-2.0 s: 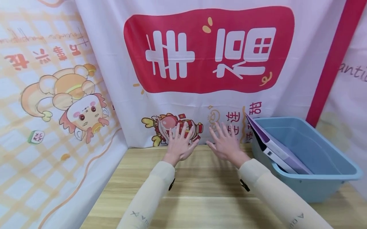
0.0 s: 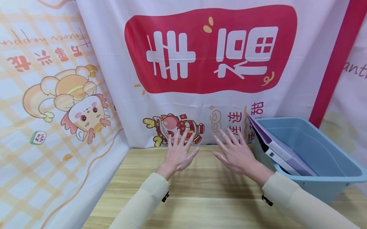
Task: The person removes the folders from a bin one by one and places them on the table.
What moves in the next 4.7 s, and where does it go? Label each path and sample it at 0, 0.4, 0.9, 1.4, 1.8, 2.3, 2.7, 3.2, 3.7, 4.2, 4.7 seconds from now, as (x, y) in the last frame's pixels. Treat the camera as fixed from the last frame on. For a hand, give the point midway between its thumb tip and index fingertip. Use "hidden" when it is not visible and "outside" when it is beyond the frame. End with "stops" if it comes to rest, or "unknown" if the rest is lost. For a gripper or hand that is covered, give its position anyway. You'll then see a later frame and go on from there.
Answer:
left hand: (194, 140) (194, 141) (194, 142) (194, 144) (194, 144) (194, 146) (194, 146) (193, 145) (197, 145) (205, 145) (218, 142)
right hand: (211, 145) (214, 147) (216, 150) (220, 155) (224, 157) (228, 161) (232, 165) (241, 174) (261, 182) (286, 171) (305, 171)

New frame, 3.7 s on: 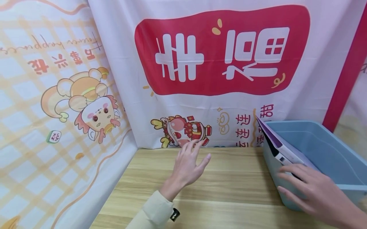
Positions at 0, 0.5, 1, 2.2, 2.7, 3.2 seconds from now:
left hand: (204, 147) (213, 147) (226, 144) (263, 147) (279, 150) (282, 147)
right hand: (270, 187) (297, 177) (317, 177) (330, 189) stops

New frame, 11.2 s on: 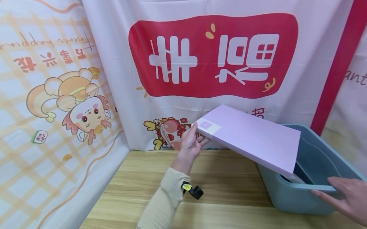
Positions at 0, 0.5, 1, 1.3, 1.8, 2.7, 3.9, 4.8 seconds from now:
purple folder: (251, 135) (242, 138) (234, 141) (227, 143) (219, 149) (210, 162) (230, 175) (234, 176)
left hand: (195, 122) (186, 123) (179, 127) (174, 131) (170, 134) (167, 137) (195, 140) (202, 141)

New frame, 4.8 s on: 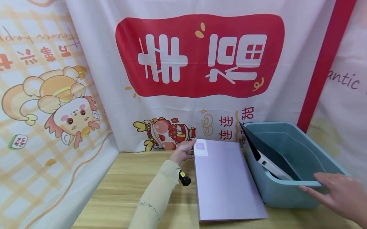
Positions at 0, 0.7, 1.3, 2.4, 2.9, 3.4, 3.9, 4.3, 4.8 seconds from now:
left hand: (194, 141) (198, 151) (198, 156) (195, 154) (196, 152) (201, 153) (210, 156) (221, 156) (235, 157)

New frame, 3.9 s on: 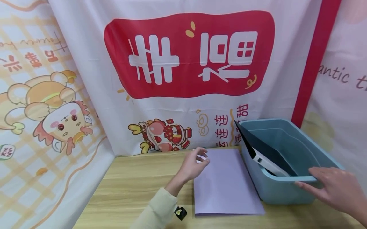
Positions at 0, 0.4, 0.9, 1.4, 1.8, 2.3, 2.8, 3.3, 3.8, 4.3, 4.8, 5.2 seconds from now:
black folder with white spine label: (265, 153) (265, 153) (265, 153) (265, 153) (265, 153) (266, 151) (267, 151) (269, 149) (268, 148) (267, 146) (267, 143) (266, 141)
left hand: (206, 156) (216, 156) (230, 156) (247, 156) (253, 155) (258, 153) (259, 153) (261, 149) (257, 144) (254, 142) (251, 142) (247, 140)

